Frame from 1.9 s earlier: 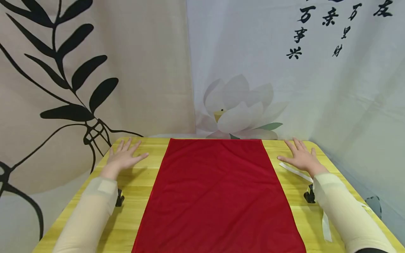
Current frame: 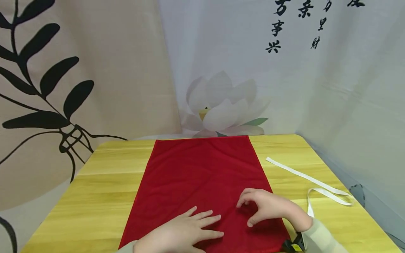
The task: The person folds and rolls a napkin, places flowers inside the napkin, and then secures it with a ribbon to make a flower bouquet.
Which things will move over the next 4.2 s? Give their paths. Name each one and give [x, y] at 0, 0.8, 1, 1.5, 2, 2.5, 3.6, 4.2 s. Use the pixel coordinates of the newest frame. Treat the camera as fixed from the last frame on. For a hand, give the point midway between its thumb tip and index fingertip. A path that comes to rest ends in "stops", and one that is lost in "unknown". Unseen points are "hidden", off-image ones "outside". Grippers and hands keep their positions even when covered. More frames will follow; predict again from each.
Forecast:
left hand: [213, 246] [211, 252] [211, 252] [210, 250] [210, 250] [212, 248] [199, 247] [200, 249]
right hand: [239, 216] [259, 243] [259, 245] [259, 245] [260, 235] [260, 222] [262, 210] [257, 199]

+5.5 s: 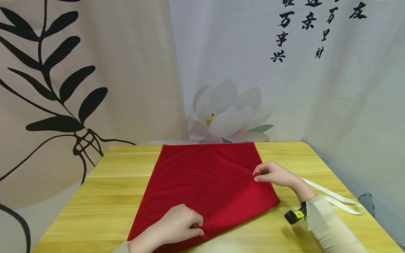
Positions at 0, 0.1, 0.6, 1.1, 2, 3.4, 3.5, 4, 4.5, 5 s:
red cloth napkin: [208, 191] [207, 191] [206, 189] [203, 187] [202, 188] [201, 187] [200, 187] [199, 185] stops
left hand: [195, 233] [193, 232] [185, 219] [180, 208] [179, 207] [182, 202] [181, 202] [178, 198] [176, 197] [175, 196]
right hand: [251, 179] [249, 178] [240, 167] [232, 160] [228, 165] [228, 159] [227, 158] [222, 153] [219, 151] [215, 149]

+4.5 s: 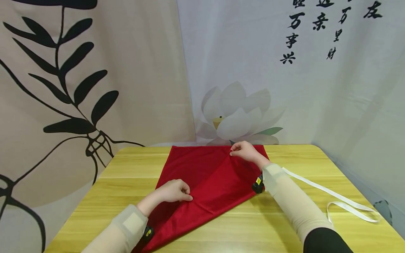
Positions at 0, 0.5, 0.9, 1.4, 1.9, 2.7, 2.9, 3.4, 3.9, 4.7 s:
red cloth napkin: [207, 187] [205, 186] [204, 186] [203, 185] [202, 184] [199, 185] [198, 185] [195, 184] [194, 184] [191, 182]
left hand: [184, 199] [183, 198] [181, 198] [180, 196] [179, 196] [174, 195] [173, 195] [168, 195] [165, 194] [160, 192]
right hand: [227, 153] [223, 151] [221, 151] [219, 148] [216, 147] [209, 145] [208, 145] [203, 144] [199, 142] [193, 142]

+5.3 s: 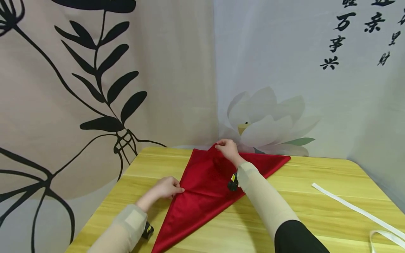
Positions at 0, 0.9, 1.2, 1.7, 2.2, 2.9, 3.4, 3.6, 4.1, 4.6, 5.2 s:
right hand: [212, 145] [210, 145] [209, 146] [207, 146] [205, 147] [201, 151] [200, 151] [200, 150] stops

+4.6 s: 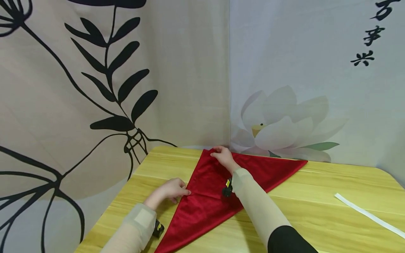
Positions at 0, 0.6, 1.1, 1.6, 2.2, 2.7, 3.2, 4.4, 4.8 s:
left hand: [182, 193] [182, 193] [183, 193] [183, 193] [182, 193] [182, 194] [183, 194] [181, 194] [188, 208]
right hand: [209, 151] [208, 152] [207, 152] [201, 159] [211, 157] [228, 162] [260, 169] unknown

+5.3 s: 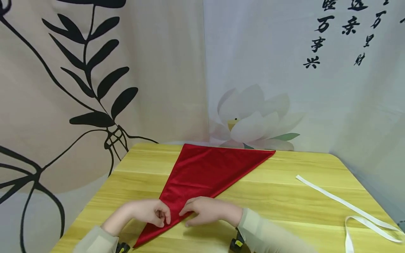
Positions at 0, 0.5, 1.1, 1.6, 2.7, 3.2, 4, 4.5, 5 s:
left hand: [161, 225] [148, 234] [146, 224] [147, 221] [145, 227] [147, 221] [157, 213] [160, 215] [159, 219]
right hand: [180, 220] [156, 235] [156, 237] [156, 234] [159, 227] [159, 226] [162, 207] [169, 214] [170, 220]

